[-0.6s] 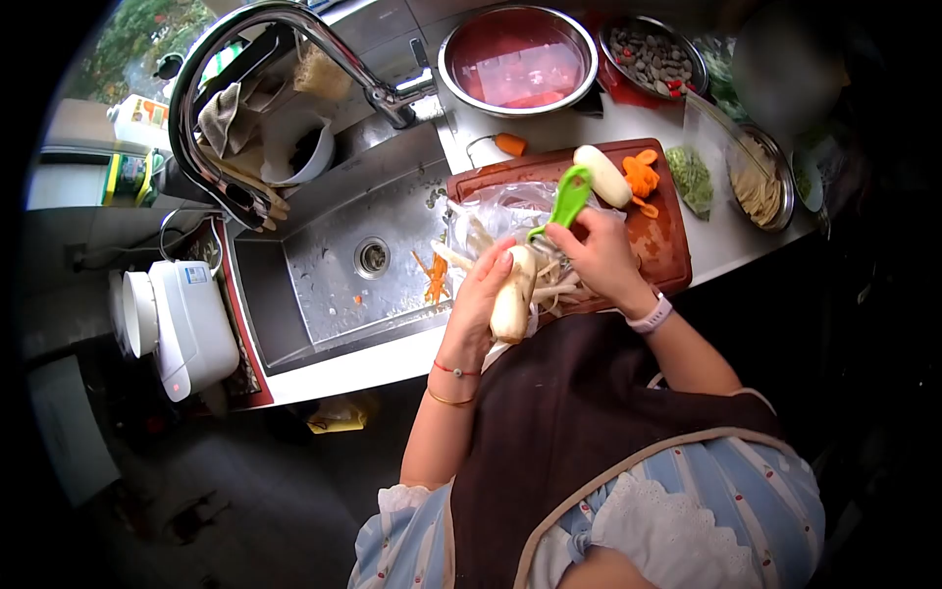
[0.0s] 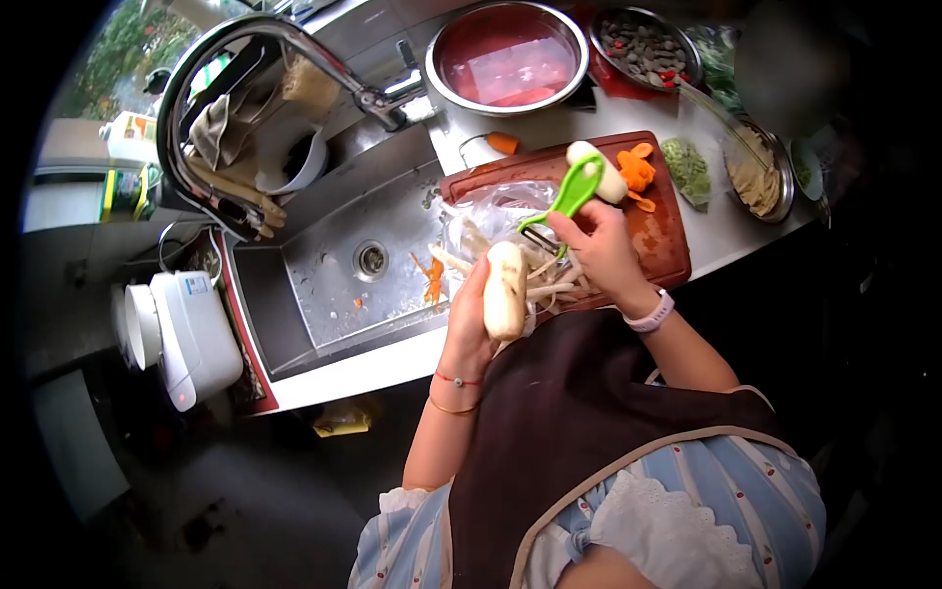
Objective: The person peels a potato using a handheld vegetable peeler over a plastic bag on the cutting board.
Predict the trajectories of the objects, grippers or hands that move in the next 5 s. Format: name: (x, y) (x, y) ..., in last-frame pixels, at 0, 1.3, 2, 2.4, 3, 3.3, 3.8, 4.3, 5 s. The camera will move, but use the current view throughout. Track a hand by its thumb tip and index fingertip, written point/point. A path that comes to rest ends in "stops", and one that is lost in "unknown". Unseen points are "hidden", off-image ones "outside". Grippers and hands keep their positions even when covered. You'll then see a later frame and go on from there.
long pale peeled potato: (505, 292) (497, 302) (492, 298) (493, 300) (497, 317) (506, 331) (495, 302) (508, 332) (500, 291)
green vegetable peeler: (570, 199) (588, 197) (509, 301) (515, 304) (526, 260) (559, 200) (555, 267) (547, 218) (545, 273)
left hand: (476, 256)/(511, 253) (470, 263)/(509, 253) (461, 262)/(492, 243) (461, 262)/(490, 241) (466, 273)/(495, 253) (474, 284)/(515, 276) (462, 267)/(506, 255) (482, 287)/(511, 267) (476, 257)/(508, 244)
right hand: (550, 220)/(550, 217) (563, 218)/(570, 210) (503, 322)/(496, 320) (513, 328)/(506, 329) (513, 284)/(503, 277) (538, 225)/(539, 226) (537, 301)/(531, 287) (529, 251)/(523, 239) (530, 310)/(518, 289)

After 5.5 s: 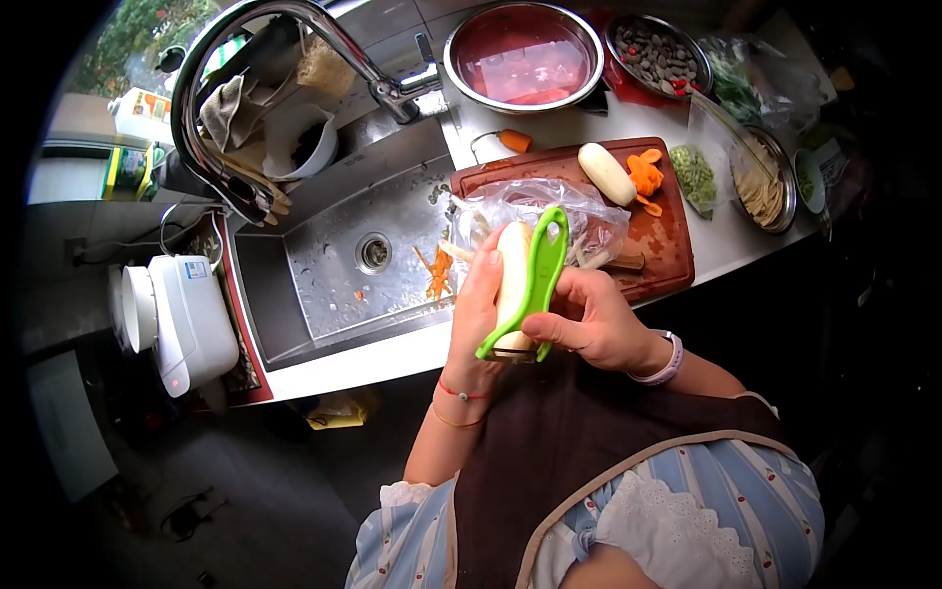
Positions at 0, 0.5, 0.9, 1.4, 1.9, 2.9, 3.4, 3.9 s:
long pale peeled potato: (512, 289) (501, 317) (501, 322) (507, 335) (507, 342) (500, 290) (489, 325) (323, 312)
green vegetable peeler: (536, 286) (543, 212) (585, 202) (578, 203) (625, 229) (572, 224) (595, 208) (410, 159)
clear plastic bag with peels: (527, 218) (527, 218) (527, 218) (527, 218) (527, 218) (527, 218) (527, 218) (323, 253)
left hand: (492, 247)/(509, 223) (485, 275)/(508, 256) (483, 284)/(516, 256) (492, 297)/(517, 282) (483, 322)/(513, 287) (485, 256)/(502, 255) (489, 302)/(495, 300) (306, 293)/(325, 294)
right hand: (530, 322)/(518, 305) (537, 230)/(534, 230) (570, 231)/(579, 222) (555, 240)/(550, 230) (595, 264)/(588, 250) (576, 243)/(578, 234) (583, 231)/(585, 227) (408, 182)/(412, 179)

